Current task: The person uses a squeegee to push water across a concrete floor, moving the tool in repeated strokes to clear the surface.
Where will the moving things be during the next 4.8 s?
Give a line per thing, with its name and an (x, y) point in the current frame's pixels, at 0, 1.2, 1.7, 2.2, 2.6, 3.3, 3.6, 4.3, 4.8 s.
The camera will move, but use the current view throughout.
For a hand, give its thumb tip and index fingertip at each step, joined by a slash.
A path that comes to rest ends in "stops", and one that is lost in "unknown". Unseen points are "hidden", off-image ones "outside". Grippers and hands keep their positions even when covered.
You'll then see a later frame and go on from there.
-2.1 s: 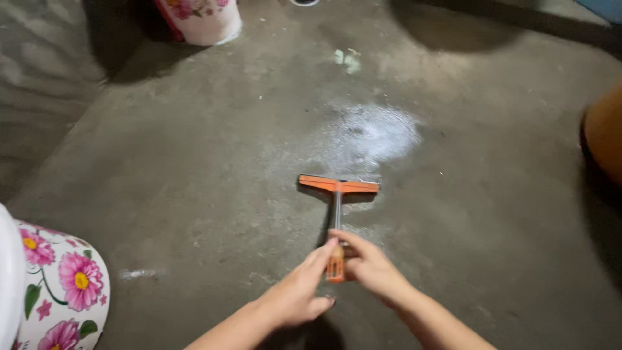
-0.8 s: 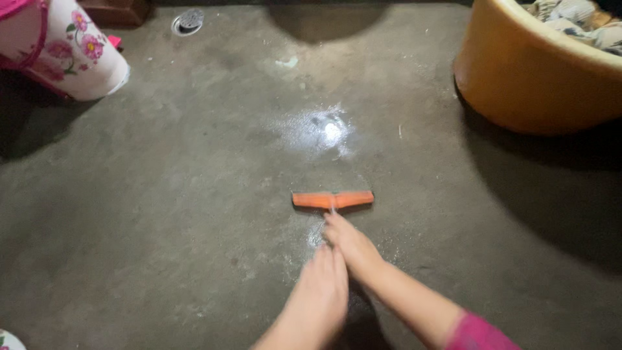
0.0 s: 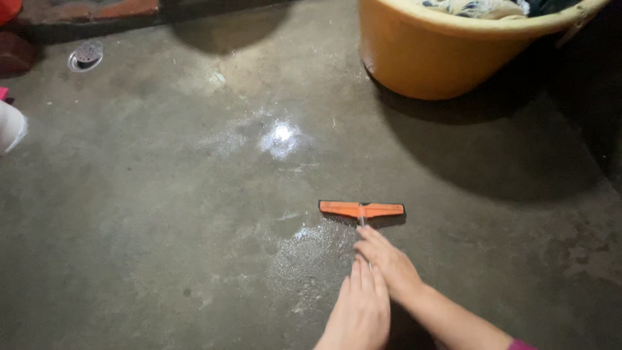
orange squeegee with metal handle: (362, 213) (445, 236) (441, 226) (397, 183) (374, 183) (332, 172) (311, 190) (301, 207) (328, 168)
left hand: (379, 300)/(369, 266) (457, 329)/(451, 289) (432, 315)/(433, 279) (400, 260)/(395, 225) (389, 267)/(382, 232) (351, 250)/(342, 218) (327, 283)/(318, 248) (321, 311)/(311, 278) (342, 244)/(335, 214)
right hand: (366, 261)/(361, 246) (442, 285)/(435, 268) (424, 267)/(418, 260) (389, 223)/(384, 209) (374, 228)/(370, 214) (338, 218)/(332, 204) (316, 244)/(311, 226) (311, 263)/(303, 247) (332, 212)/(327, 198)

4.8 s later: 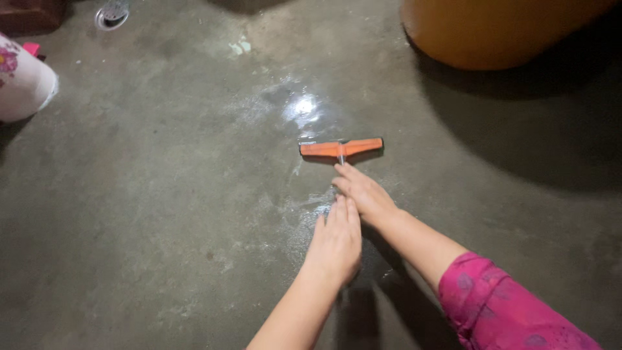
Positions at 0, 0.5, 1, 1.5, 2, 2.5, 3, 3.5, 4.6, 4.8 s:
orange squeegee with metal handle: (341, 152) (389, 177) (435, 221) (497, 235) (562, 235) outside (525, 295) (490, 251) (359, 185) (333, 221)
left hand: (350, 232)/(345, 200) (390, 259)/(389, 225) (442, 338)/(438, 293) (465, 332)/(479, 290) (516, 305)/(537, 274) outside/(582, 346) outside outside/(454, 312) (356, 284)/(356, 239) (340, 327)/(339, 280)
right hand: (341, 198)/(336, 183) (381, 221)/(379, 206) (424, 281)/(424, 264) (470, 278)/(474, 258) (521, 269)/(527, 254) (577, 338)/(577, 317) (479, 346)/(481, 325) (451, 300)/(457, 286) (350, 238)/(345, 219) (329, 286)/(325, 267)

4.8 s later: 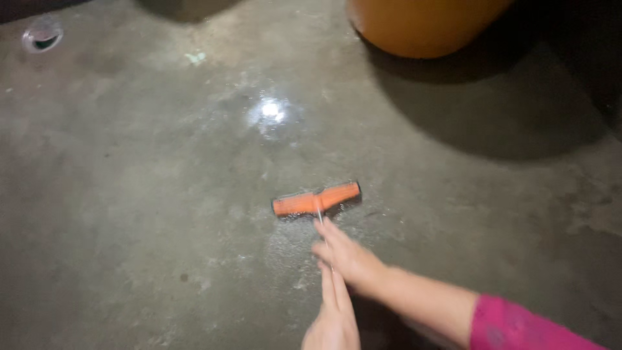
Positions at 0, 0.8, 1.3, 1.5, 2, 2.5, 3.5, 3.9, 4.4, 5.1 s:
orange squeegee with metal handle: (318, 204) (272, 230) (226, 257) (211, 238) (199, 277) (160, 261) (62, 338) outside outside (77, 335)
left hand: (339, 303)/(332, 259) (314, 306)/(293, 265) outside/(247, 300) (247, 326)/(224, 284) outside/(222, 315) (218, 337)/(197, 316) outside outside outside outside
right hand: (324, 267)/(317, 250) (294, 289)/(283, 276) (251, 310)/(238, 300) (236, 283)/(224, 272) (229, 326)/(219, 317) (175, 301)/(168, 279) outside outside outside outside

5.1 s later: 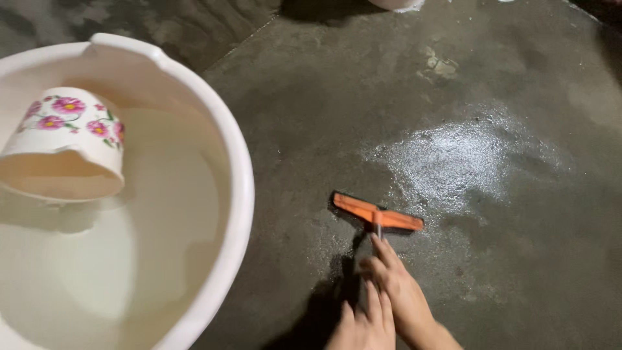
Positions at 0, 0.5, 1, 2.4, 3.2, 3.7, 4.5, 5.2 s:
orange squeegee with metal handle: (376, 217) (409, 191) (443, 180) (525, 245) (550, 306) (619, 287) outside outside
left hand: (383, 310)/(381, 283) (402, 295)/(404, 254) (436, 266)/(440, 231) (493, 337)/(505, 299) outside outside/(577, 335) outside outside
right hand: (369, 281)/(362, 269) (405, 227)/(405, 205) (431, 222)/(422, 213) (495, 284)/(492, 270) outside/(522, 341) (573, 325)/(574, 310) outside outside

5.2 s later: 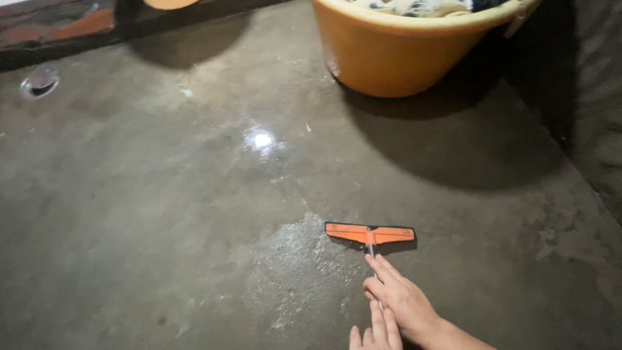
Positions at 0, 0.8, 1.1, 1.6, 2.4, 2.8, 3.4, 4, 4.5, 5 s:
orange squeegee with metal handle: (370, 238) (441, 202) (433, 204) (361, 160) (300, 177) (266, 170) (216, 197) (147, 245) (126, 298) (124, 274)
left hand: (385, 333)/(374, 294) (442, 296)/(440, 262) (417, 290)/(421, 255) (361, 234)/(359, 198) (309, 243)/(302, 216) (289, 235)/(282, 207) (251, 263)/(238, 235) (180, 315)/(156, 281) outside/(147, 334) (185, 334)/(159, 316)
right hand: (374, 298)/(372, 291) (438, 245)/(432, 242) (418, 240)/(415, 232) (348, 201)/(346, 195) (296, 208)/(294, 209) (276, 209)/(272, 201) (237, 230)/(231, 230) (177, 282)/(168, 279) (151, 339)/(144, 335) (153, 309)/(142, 304)

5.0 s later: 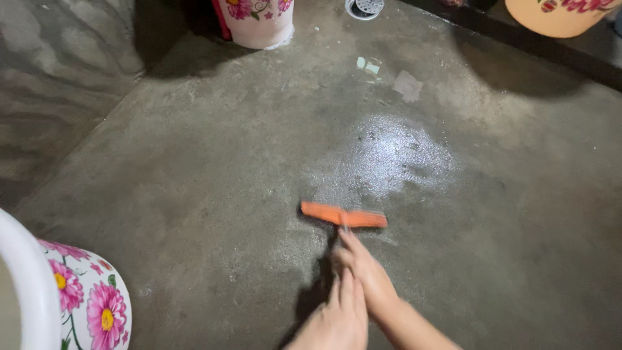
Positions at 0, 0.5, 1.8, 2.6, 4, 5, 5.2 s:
orange squeegee with metal handle: (343, 219) (397, 186) (500, 216) (531, 325) (536, 291) (516, 173) (489, 139)
left hand: (351, 314)/(348, 282) (400, 281)/(405, 237) (476, 298)/(495, 259) outside outside (457, 285)/(481, 263) (439, 272)/(458, 251)
right hand: (342, 268)/(336, 255) (393, 230)/(387, 222) (483, 252)/(477, 242) outside outside (597, 233)/(586, 213) (548, 177)/(544, 167)

